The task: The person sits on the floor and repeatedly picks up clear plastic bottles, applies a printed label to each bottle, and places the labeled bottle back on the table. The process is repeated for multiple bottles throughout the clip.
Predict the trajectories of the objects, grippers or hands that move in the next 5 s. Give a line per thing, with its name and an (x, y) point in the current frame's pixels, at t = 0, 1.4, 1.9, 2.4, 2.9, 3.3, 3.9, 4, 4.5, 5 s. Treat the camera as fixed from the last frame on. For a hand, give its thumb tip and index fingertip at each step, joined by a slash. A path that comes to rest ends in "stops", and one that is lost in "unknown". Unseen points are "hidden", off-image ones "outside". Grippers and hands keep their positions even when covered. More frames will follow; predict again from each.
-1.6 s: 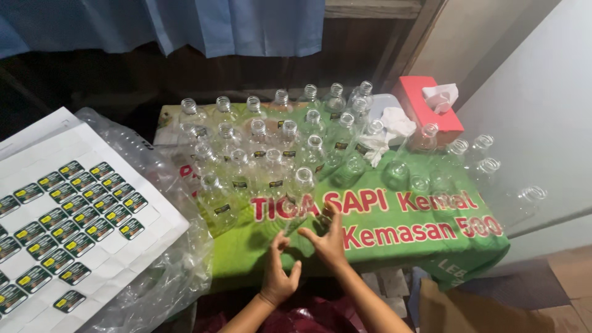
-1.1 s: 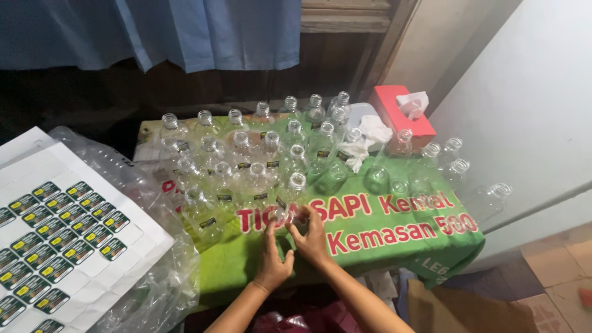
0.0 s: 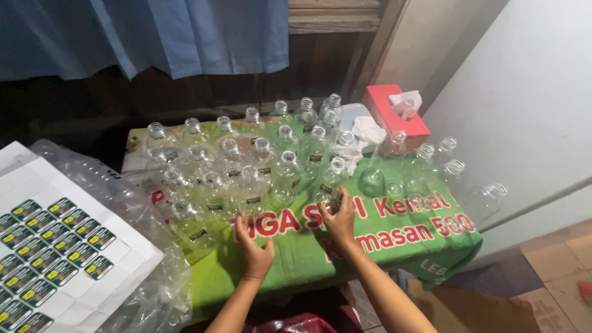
clear plastic bottle: (478, 207) (478, 207) (478, 207) (478, 207) (478, 207) (478, 207) (493, 208) (491, 210) (477, 218) (318, 248)
labeled clear plastic bottle: (193, 228) (193, 228) (190, 221) (181, 220) stops
small black and yellow label: hidden hidden hidden hidden (281, 232) (373, 220) (423, 211) (431, 211) (412, 221) (321, 246)
left hand: (268, 236)/(238, 215) (249, 263)/(225, 244) (206, 237)/(162, 232) (198, 238)/(155, 235) (263, 243)/(240, 224) (355, 232)/(359, 217) (416, 226)/(418, 214) (426, 226)/(428, 213) (404, 234)/(405, 220) (311, 270)/(311, 247)
right hand: (319, 203)/(339, 187) (250, 237)/(258, 213) (216, 233)/(235, 205) (209, 236)/(229, 208) (269, 233)/(276, 220) (367, 221)/(373, 214) (456, 219)/(488, 225) (457, 217)/(495, 227) (435, 226)/(466, 222) (306, 266)/(326, 238)

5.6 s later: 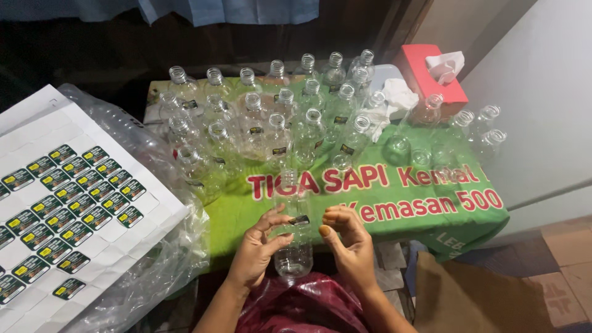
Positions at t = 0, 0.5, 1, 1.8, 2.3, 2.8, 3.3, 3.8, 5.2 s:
clear plastic bottle: (293, 231) (294, 232) (294, 236) (283, 245) stops
small black and yellow label: (300, 220) (305, 224) (343, 196) (326, 224) (298, 242) (297, 242) stops
left hand: (289, 241)/(290, 221) (295, 247)/(299, 223) (286, 246)/(278, 200) (290, 239)/(280, 209) (281, 235)/(278, 209) (282, 237)/(278, 209) (282, 237)/(277, 209) (283, 237)/(278, 209) (280, 235)/(273, 209)
right hand: (323, 229)/(326, 217) (316, 229)/(317, 227) (324, 233)/(347, 202) (336, 228)/(332, 221) (308, 244)/(309, 250) (308, 244)/(307, 249) (307, 244)/(307, 251) (307, 244)/(307, 250) (314, 238)/(306, 249)

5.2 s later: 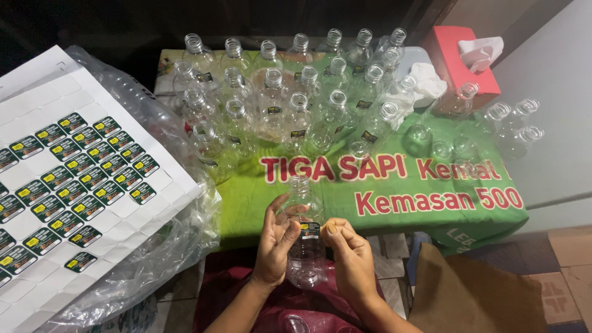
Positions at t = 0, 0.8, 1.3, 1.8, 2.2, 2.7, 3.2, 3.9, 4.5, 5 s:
clear plastic bottle: (304, 238) (307, 241) (307, 241) (287, 225) (286, 171) (275, 156) stops
small black and yellow label: (309, 229) (312, 231) (310, 231) (293, 228) (286, 179) (274, 163) stops
left hand: (297, 224)/(290, 195) (300, 227)/(294, 196) (298, 226)/(295, 197) (280, 226)/(272, 185) (265, 190)/(257, 169) (269, 187)/(255, 164) (270, 189)/(262, 176) (417, 211)/(422, 190) (446, 200)/(454, 172) (445, 204)/(454, 170)
right hand: (332, 229)/(323, 238) (328, 229)/(331, 220) (325, 231)/(330, 223) (287, 260)/(300, 209) (278, 191)/(298, 159) (269, 175)/(287, 150) (280, 178)/(299, 157) (449, 192)/(478, 186) (460, 180)/(496, 180) (459, 173)/(505, 171)

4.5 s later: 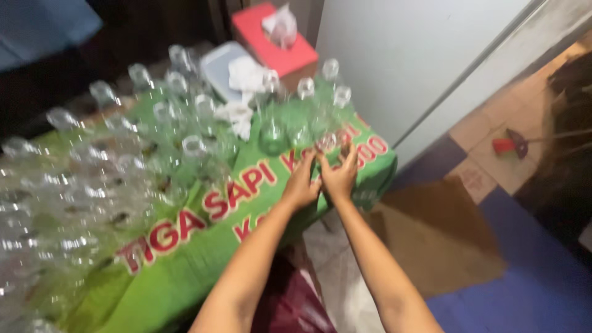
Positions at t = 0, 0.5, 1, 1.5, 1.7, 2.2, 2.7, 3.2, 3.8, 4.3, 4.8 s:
clear plastic bottle: (335, 120) (334, 122) (333, 127) (317, 160) (264, 209) (136, 286) (203, 225) (203, 222) (199, 226) (194, 230) (194, 225)
clear plastic bottle: (303, 115) (303, 115) (303, 115) (303, 115) (303, 115) (303, 115) (303, 115) (303, 115) (299, 110) (297, 118) (278, 167)
left hand: (319, 181)/(312, 151) (321, 184)/(310, 150) (318, 193)/(309, 158) (265, 239)/(254, 206) (235, 254)/(212, 222) (179, 283)/(137, 261) (232, 233)/(200, 211) (235, 230)/(201, 210) (230, 230)/(196, 212) (228, 233)/(201, 216) (228, 229)/(191, 213)
right hand: (320, 156)/(349, 140) (316, 151)/(350, 130) (317, 148)/(347, 127) (305, 181)/(328, 158) (260, 224)/(276, 196) (167, 294)/(164, 255) (280, 173)/(303, 159) (286, 141)/(319, 130) (281, 136)/(318, 123) (283, 136)/(315, 123) (270, 183)/(294, 162)

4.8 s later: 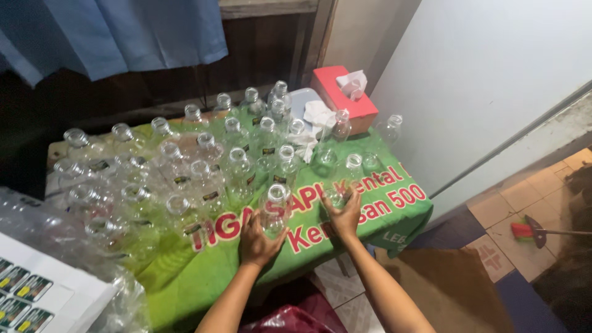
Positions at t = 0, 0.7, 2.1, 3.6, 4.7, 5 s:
clear plastic bottle: (274, 213) (257, 218) (238, 224) stops
clear plastic bottle: (344, 183) (317, 203) (293, 209) stops
left hand: (287, 229)/(260, 209) (279, 240)/(237, 210) outside outside outside outside
right hand: (326, 199)/(349, 186) (306, 226)/(323, 210) (56, 314)/(61, 275) (52, 318)/(41, 315) (51, 316)/(39, 312) (40, 327)/(28, 318)

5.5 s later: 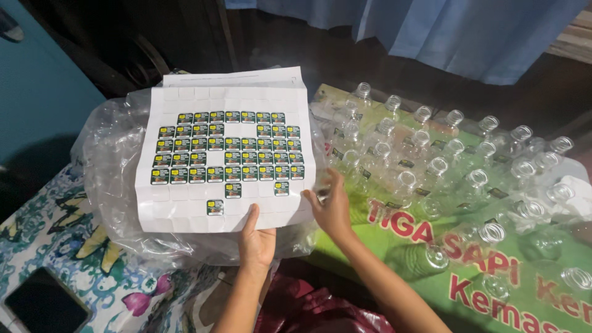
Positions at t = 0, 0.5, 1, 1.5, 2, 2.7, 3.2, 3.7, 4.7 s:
clear plastic bottle: (463, 246) (463, 246) (463, 246) (463, 246) (463, 246) (463, 246) (463, 246) (463, 246) (476, 257)
small black and yellow label: (281, 188) (281, 188) (289, 185) (291, 187) (292, 183) (311, 193) (330, 213) (374, 247) (534, 331)
left hand: (256, 207)/(251, 191) (259, 211)/(268, 203) (275, 216)/(278, 207) (276, 211)/(275, 201) (278, 211)/(276, 200) (282, 215)/(289, 218) (322, 231)/(326, 219) (360, 252)/(361, 246) (496, 284)/(488, 231)
right hand: (308, 191)/(326, 171) (286, 203)/(289, 190) (287, 200)/(290, 187) (289, 201)/(289, 190) (295, 195)/(293, 186) (309, 198)/(308, 192) (332, 230)/(331, 216) (380, 256)/(385, 248) outside/(523, 331)

